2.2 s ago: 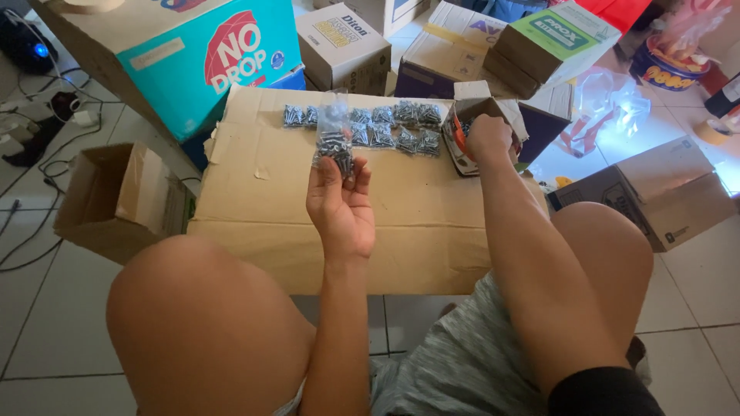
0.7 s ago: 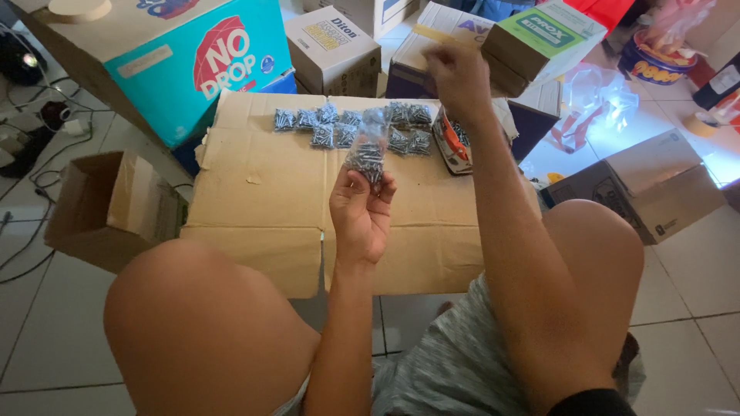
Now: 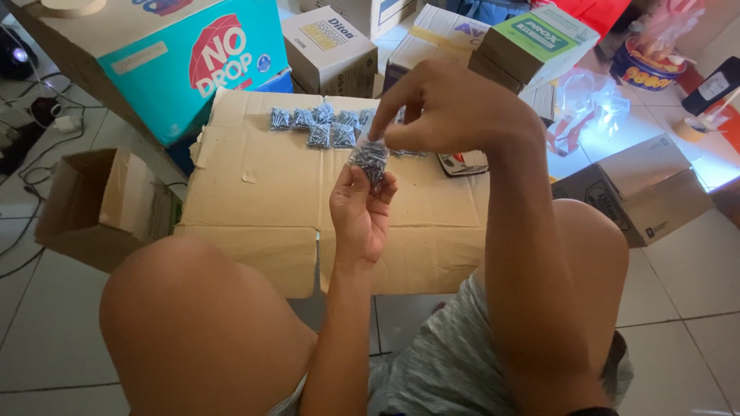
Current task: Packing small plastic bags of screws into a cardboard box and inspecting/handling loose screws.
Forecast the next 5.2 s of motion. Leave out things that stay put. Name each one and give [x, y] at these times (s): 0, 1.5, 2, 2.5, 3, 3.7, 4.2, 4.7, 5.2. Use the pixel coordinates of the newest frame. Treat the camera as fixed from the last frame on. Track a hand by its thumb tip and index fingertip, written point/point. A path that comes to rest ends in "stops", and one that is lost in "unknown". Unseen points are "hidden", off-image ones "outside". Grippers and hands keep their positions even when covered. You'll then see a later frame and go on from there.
small clear plastic bag of screws: [370, 158] [296, 142] [303, 142] [312, 146] [322, 145] [338, 148] [366, 157] [370, 162] [372, 161]
left hand: [356, 171]/[370, 158] [282, 156]/[292, 156] [289, 159]/[299, 159] [298, 158]/[302, 140] [308, 164]/[296, 130] [334, 172]/[323, 134] [364, 175]/[351, 141] [365, 174]/[362, 143] [367, 173]/[361, 144]
right hand: [397, 139]/[378, 133] [463, 141]/[459, 132] [462, 147]/[469, 141] [465, 143]/[472, 137] [469, 139]/[470, 139] [437, 76]/[441, 72] [407, 139]/[391, 135] [406, 158]/[384, 155] [401, 152]/[385, 141]

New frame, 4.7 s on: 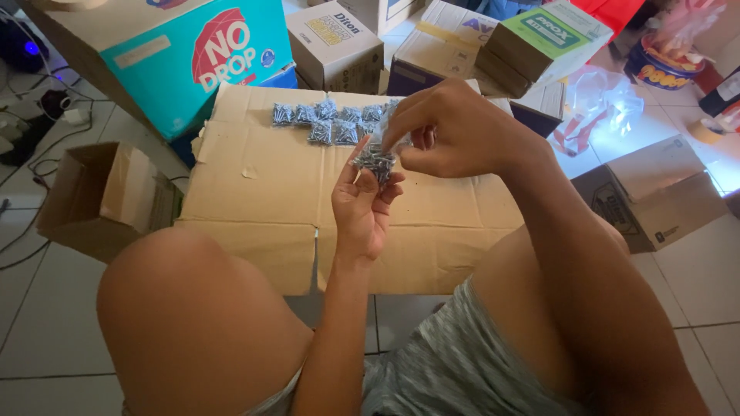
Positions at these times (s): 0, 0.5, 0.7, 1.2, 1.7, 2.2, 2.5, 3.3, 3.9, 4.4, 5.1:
small clear plastic bag of screws: [375, 159] [377, 159] [379, 157] [363, 188] stops
left hand: [370, 172]/[367, 140] [371, 171]/[366, 141] [372, 170]/[373, 150] [360, 190]/[362, 178] [352, 192]/[350, 190] [356, 193]/[353, 175] [357, 191]/[354, 174] [360, 203]/[360, 180] [354, 202]/[351, 179] stops
right hand: [411, 156]/[389, 153] [406, 150]/[390, 139] [447, 95]/[436, 81] [502, 110]/[493, 99] [466, 159]/[479, 149] [475, 145]/[482, 142] [474, 146]/[483, 144] [422, 113]/[414, 107] [376, 158]/[368, 159] [364, 166]/[355, 169] [369, 172]/[353, 173]

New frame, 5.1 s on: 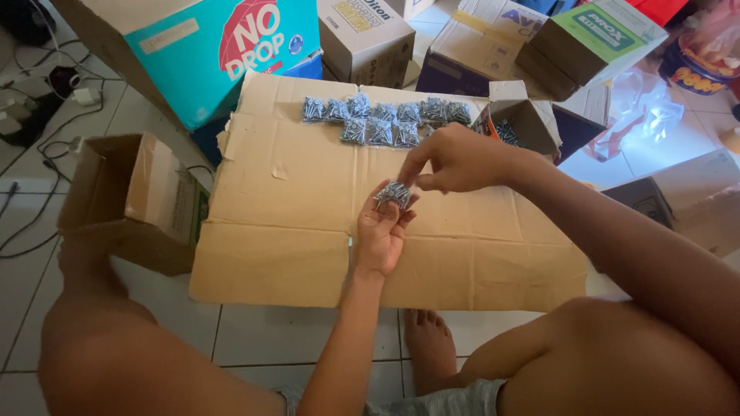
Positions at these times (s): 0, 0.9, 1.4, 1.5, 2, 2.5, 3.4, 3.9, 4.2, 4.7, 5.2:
small clear plastic bag of screws: [394, 194] [393, 195] [320, 182] [309, 185] [313, 183] [316, 185] [319, 185] [321, 187] [322, 190] [324, 186] [335, 191]
left hand: [395, 205]/[386, 181] [389, 203]/[387, 180] [319, 197]/[319, 176] [304, 195]/[303, 181] [307, 194]/[307, 182] [310, 195]/[310, 185] [314, 194]/[312, 179] [318, 197]/[310, 172] [317, 200]/[310, 173] [322, 197]/[316, 170] [333, 203]/[325, 173]
right hand: [419, 182]/[398, 181] [405, 182]/[393, 185] [510, 125]/[510, 125] [509, 152]/[511, 145] [506, 154]/[508, 148] [506, 157]/[515, 145] [509, 157]/[516, 153] [508, 158]/[515, 152] [507, 159]/[514, 154] [499, 115]/[501, 116] [364, 174]/[352, 177]

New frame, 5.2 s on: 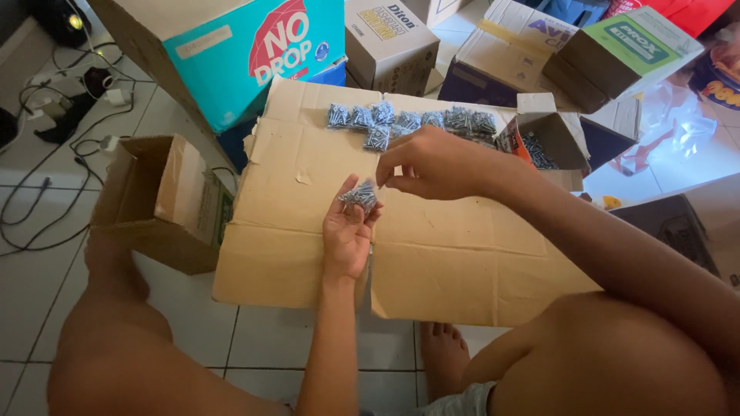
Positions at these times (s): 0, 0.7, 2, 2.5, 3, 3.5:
small clear plastic bag of screws: [361, 195] [360, 195] [349, 195] [368, 194] [374, 203] [369, 197]
left hand: [359, 207]/[351, 177] [355, 204]/[354, 177] [353, 205]/[343, 181] [378, 199]/[357, 183] [367, 195]/[364, 190] [366, 192]/[363, 194]
right hand: [394, 180]/[382, 183] [384, 193]/[369, 196] [373, 209]/[365, 173] [373, 186]/[368, 177] [374, 184]/[376, 194] [376, 180]/[374, 188]

